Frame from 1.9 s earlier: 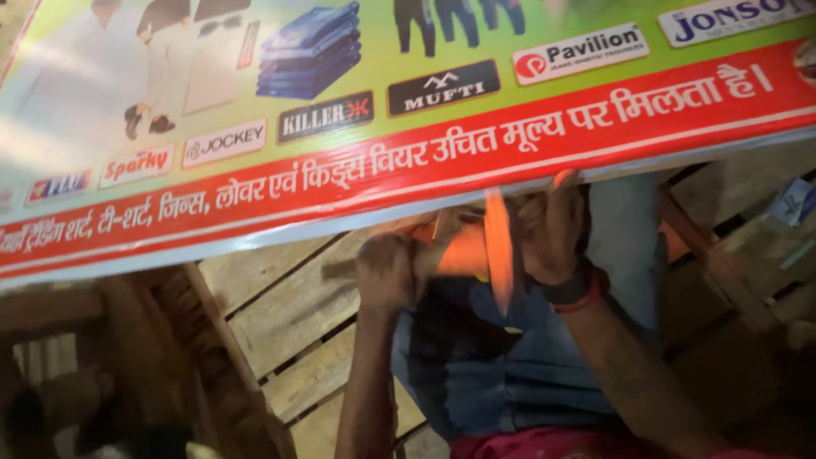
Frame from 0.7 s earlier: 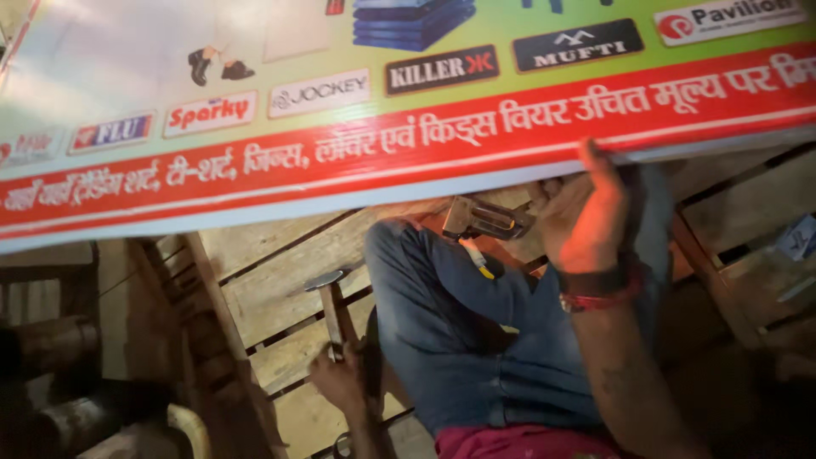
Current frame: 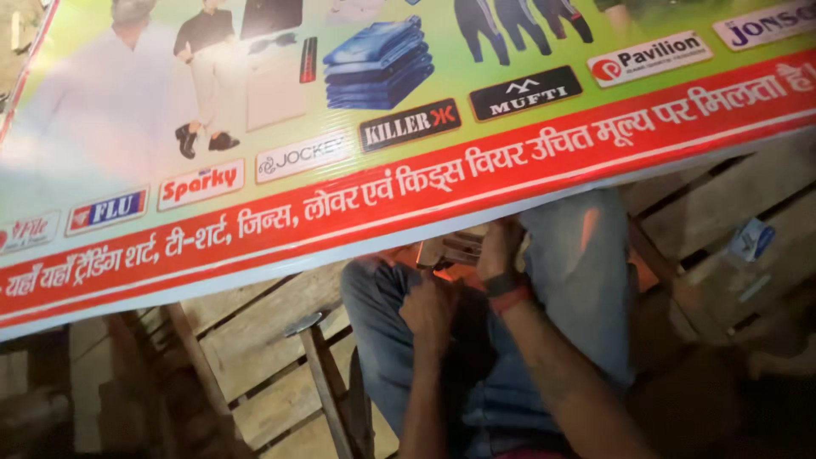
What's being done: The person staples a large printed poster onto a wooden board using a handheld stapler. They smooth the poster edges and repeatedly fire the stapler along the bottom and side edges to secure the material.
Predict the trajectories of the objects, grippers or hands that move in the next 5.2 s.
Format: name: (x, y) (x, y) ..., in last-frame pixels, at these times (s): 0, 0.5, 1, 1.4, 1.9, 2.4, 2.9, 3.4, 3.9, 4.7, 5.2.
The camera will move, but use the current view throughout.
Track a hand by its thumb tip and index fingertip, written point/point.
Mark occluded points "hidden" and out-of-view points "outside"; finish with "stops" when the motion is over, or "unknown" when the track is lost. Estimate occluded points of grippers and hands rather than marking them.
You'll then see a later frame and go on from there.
metal staple gun with yellow grip: (451, 252) (415, 264) (428, 256) (425, 267) (420, 279) (424, 289) (410, 290) (413, 303) (440, 285) (453, 270) (458, 261)
left hand: (461, 277)/(427, 273) (451, 277)/(429, 262) (456, 266)/(428, 266) (446, 264)/(414, 253) (422, 308)/(404, 290) (457, 355)/(433, 306) (449, 322)/(437, 300) (445, 340)/(428, 313) (465, 334)/(440, 280) (481, 304)/(454, 270) (479, 281)/(458, 266)
right hand: (476, 201)/(478, 193) (424, 253)/(419, 215) (452, 236)/(450, 202) (438, 249)/(436, 210) (435, 260)/(442, 226) (432, 266)/(415, 257) (460, 255)/(437, 213) (450, 212)/(460, 186) (453, 226)/(451, 211) (480, 311)/(469, 203) (462, 303)/(464, 198)

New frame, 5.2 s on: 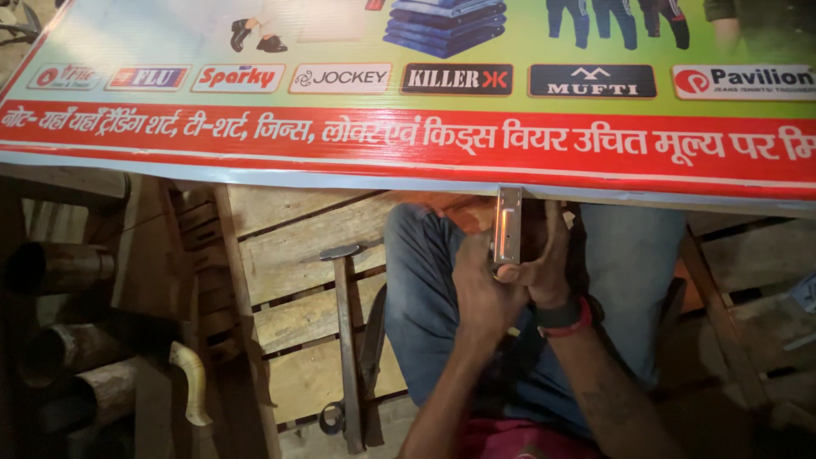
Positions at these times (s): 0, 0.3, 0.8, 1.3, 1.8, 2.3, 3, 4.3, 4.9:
metal staple gun with yellow grip: (509, 229) (516, 225) (461, 288) (459, 281) (454, 266) (435, 265) (443, 238) (455, 224) (460, 220)
printed poster on wooden board: (427, 96) (427, 96) (428, 82) (418, 100) (431, 89) (427, 94) (405, 107) stops
left hand: (520, 258)/(503, 238) (529, 242)/(508, 242) (468, 309)/(471, 295) (463, 308)/(463, 296) (464, 310)/(467, 283) (457, 297)/(453, 275) (453, 289)/(445, 237) (466, 266)/(443, 228) (473, 239)/(456, 228)
right hand: (501, 270)/(530, 173) (509, 269)/(534, 177) (551, 180)/(569, 151) (544, 163)/(516, 148) (513, 167)/(527, 145) (467, 168)/(475, 152) (472, 183)/(481, 164) (454, 251)/(476, 173) (457, 250)/(483, 170)

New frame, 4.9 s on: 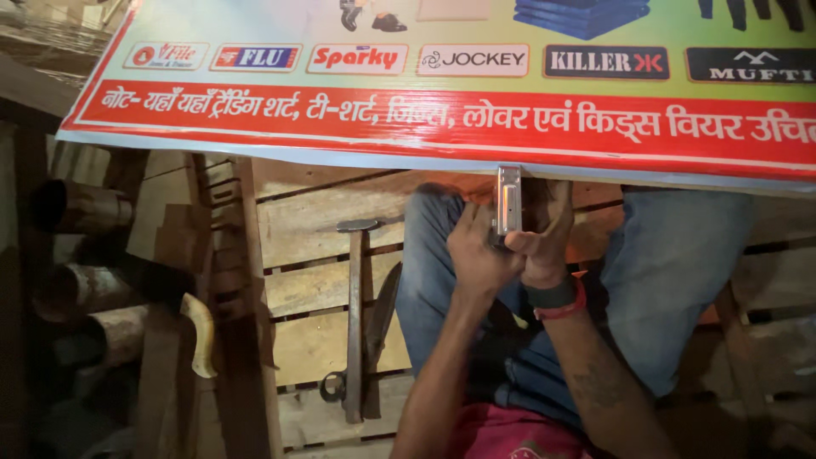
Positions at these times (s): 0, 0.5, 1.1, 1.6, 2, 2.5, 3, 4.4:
metal staple gun with yellow grip: (510, 207) (484, 246) (479, 260) (482, 261) (468, 269) (439, 269) (482, 225) (484, 216)
printed poster on wooden board: (465, 83) (465, 83) (491, 75) (489, 79) (483, 81) (486, 83) (493, 74) (493, 74)
left hand: (519, 228)/(504, 214) (496, 270)/(498, 257) (491, 285)/(491, 263) (494, 288)/(496, 271) (488, 284)/(492, 277) (458, 315)/(459, 284) (486, 277)/(476, 219) (499, 260)/(491, 219)
right hand: (510, 236)/(541, 156) (522, 215)/(551, 143) (664, 160)/(662, 131) (616, 176)/(614, 149) (523, 153)/(502, 146) (505, 170)/(510, 146) (487, 186)/(486, 175) (500, 171)/(499, 178)

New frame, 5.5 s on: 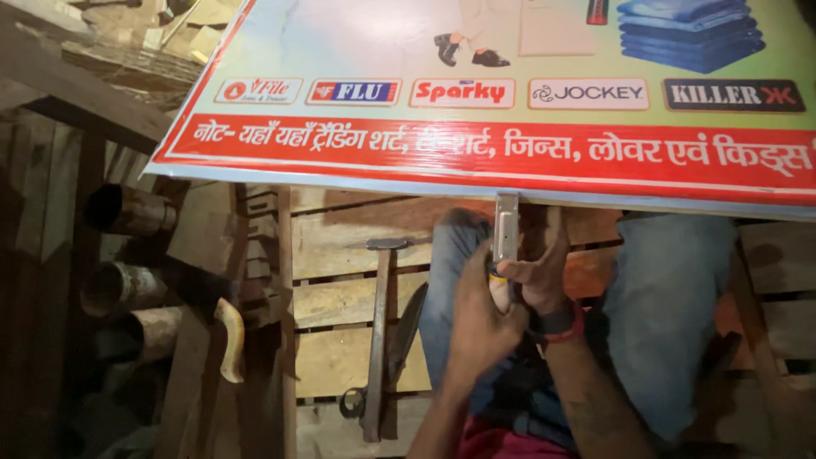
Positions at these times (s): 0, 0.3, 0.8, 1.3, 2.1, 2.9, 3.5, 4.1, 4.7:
metal staple gun with yellow grip: (506, 236) (505, 234) (506, 233) (500, 244) (493, 277) (472, 276) (454, 279) (500, 264) (501, 259)
printed poster on wooden board: (510, 99) (510, 99) (510, 99) (510, 99) (549, 113) (542, 121) (535, 124) (521, 134) (521, 134)
left hand: (512, 296)/(499, 239) (522, 291)/(501, 241) (520, 260)/(497, 259) (508, 286)/(501, 261) (489, 318)/(503, 292) (495, 317)/(495, 301) (475, 334)/(470, 294) (502, 318)/(480, 255) (509, 311)/(498, 262)
right hand: (499, 264)/(529, 186) (499, 264)/(527, 186) (500, 262)/(529, 181) (524, 264)/(536, 181) (701, 202)/(707, 174) (530, 207)/(513, 194) (517, 219)/(512, 198) (495, 228)/(512, 202) (523, 297)/(509, 207)

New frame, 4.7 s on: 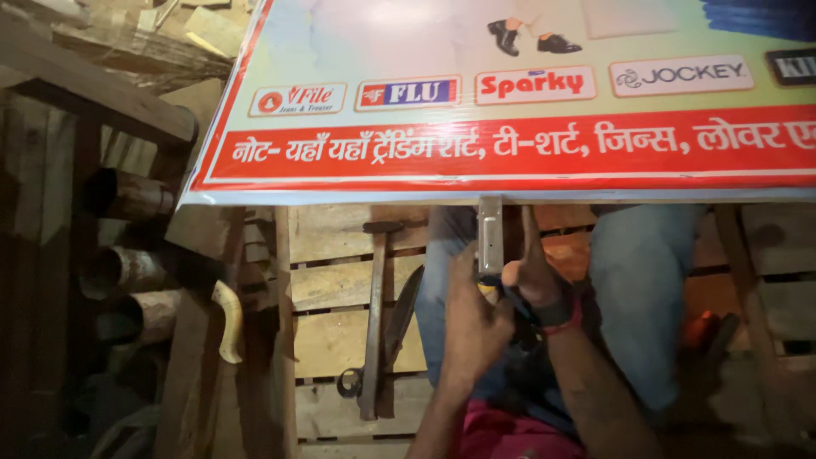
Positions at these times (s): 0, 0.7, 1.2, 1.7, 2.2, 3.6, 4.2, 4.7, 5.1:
metal staple gun with yellow grip: (491, 240) (492, 239) (493, 238) (471, 266) (452, 282) (456, 304) (449, 255) stops
printed poster on wooden board: (516, 102) (516, 102) (516, 102) (516, 102) (496, 108) (511, 110) (497, 117) stops
left hand: (499, 293)/(488, 242) (506, 286)/(478, 244) (517, 261)/(476, 253) (488, 293)/(486, 278) (463, 313)/(469, 294) (463, 343)/(467, 316) (460, 309)/(442, 252) (462, 306)/(441, 250) (471, 297)/(453, 254)
right hand: (512, 277)/(500, 187) (489, 282)/(506, 191) (495, 278)/(503, 190) (522, 230)/(506, 184) (597, 202)/(621, 167) (469, 206)/(480, 181) (463, 208)/(461, 203) (456, 239)/(460, 207) (469, 218)/(475, 192)

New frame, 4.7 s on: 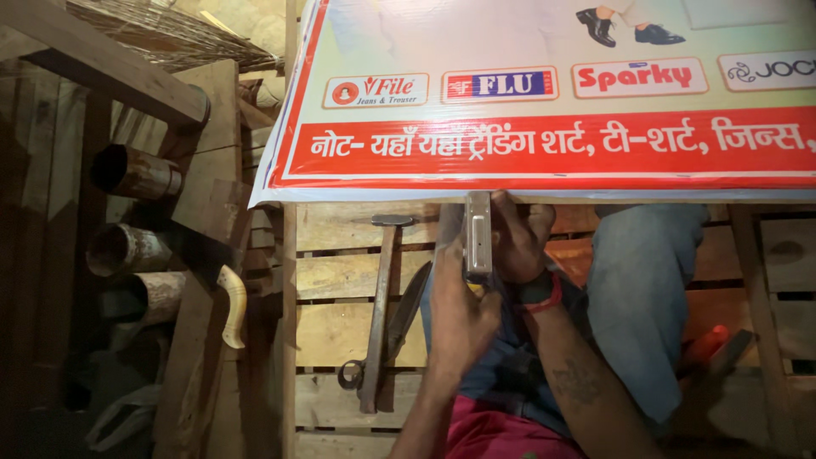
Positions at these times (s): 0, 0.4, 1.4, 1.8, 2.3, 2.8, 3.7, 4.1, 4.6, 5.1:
metal staple gun with yellow grip: (478, 236) (480, 234) (495, 231) (484, 239) (450, 276) (416, 285) (394, 264) (414, 248) (411, 247) (408, 252)
printed poster on wooden board: (548, 99) (548, 99) (548, 99) (548, 99) (542, 100) (500, 112) (493, 114) (501, 117) stops
left hand: (487, 290)/(471, 231) (497, 281)/(482, 237) (508, 256)/(484, 240) (499, 275)/(484, 259) (453, 306)/(464, 283) (432, 325)/(437, 317) (400, 318)/(388, 263) (420, 301)/(402, 245) (423, 295)/(408, 250) (421, 292)/(398, 255)
right hand: (486, 223)/(493, 190) (501, 202)/(508, 177) (494, 271)/(517, 184) (529, 247)/(524, 173) (596, 196)/(592, 174) (435, 200)/(431, 183) (422, 202)/(425, 191) (421, 212)/(421, 201) (430, 202)/(427, 207) (423, 214)/(423, 210)

